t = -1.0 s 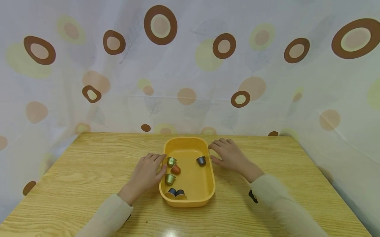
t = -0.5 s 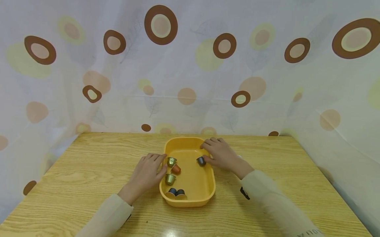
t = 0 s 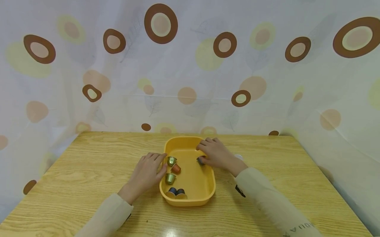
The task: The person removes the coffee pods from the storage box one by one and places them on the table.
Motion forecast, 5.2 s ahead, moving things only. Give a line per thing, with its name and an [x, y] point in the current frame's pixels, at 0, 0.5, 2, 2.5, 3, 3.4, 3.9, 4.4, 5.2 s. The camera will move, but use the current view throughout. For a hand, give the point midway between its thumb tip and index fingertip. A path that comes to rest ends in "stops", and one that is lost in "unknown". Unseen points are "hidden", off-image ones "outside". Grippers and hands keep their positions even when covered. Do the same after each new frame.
right hand: [202, 153] [201, 154] [202, 158] [202, 159] [203, 160] [202, 162] [202, 161] [200, 157] [200, 153]

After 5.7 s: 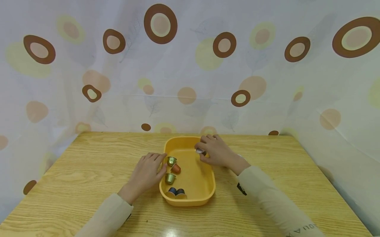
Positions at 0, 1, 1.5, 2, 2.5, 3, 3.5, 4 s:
black coffee pod: [201, 151] [215, 148] [223, 154] [234, 159] [237, 162] [237, 165] [237, 168] [237, 169]
right hand: [202, 151] [215, 148] [223, 153] [231, 159] [236, 162] [236, 165] [237, 167] [237, 168]

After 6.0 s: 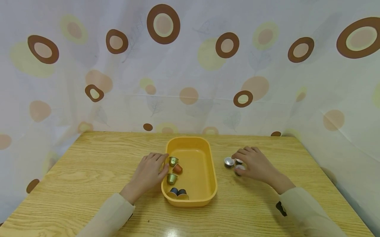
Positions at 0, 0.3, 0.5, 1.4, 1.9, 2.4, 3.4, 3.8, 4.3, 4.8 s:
right hand: [236, 162] [230, 162] [226, 161] [208, 165] [201, 171] [194, 178] [188, 191] stops

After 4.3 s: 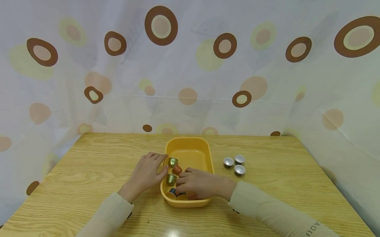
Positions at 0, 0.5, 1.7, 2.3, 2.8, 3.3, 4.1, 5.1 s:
black coffee pod: [182, 196] [182, 195] [185, 190] [190, 183] [193, 175] [198, 168] [211, 155] [223, 164]
right hand: [187, 194] [187, 194] [190, 188] [193, 182] [196, 175] [201, 167] [213, 155] [225, 164]

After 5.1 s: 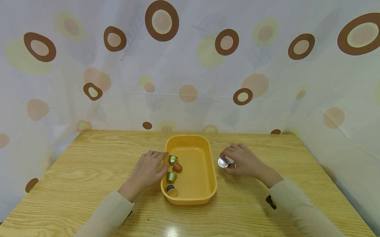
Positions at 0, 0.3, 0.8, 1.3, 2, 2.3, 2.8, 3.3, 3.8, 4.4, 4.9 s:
right hand: [225, 162] [226, 164] [225, 167] [226, 167] [226, 167] [227, 167] [226, 167] [226, 166] [223, 162] [216, 160] [207, 165]

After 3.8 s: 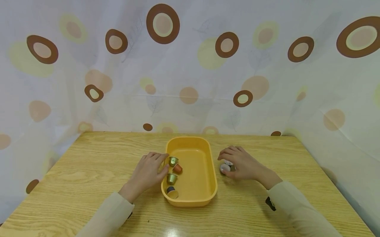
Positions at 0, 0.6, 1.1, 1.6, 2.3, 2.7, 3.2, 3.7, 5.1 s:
right hand: [223, 163] [216, 162] [207, 166] [198, 172] [186, 180] [183, 185] [179, 189] stops

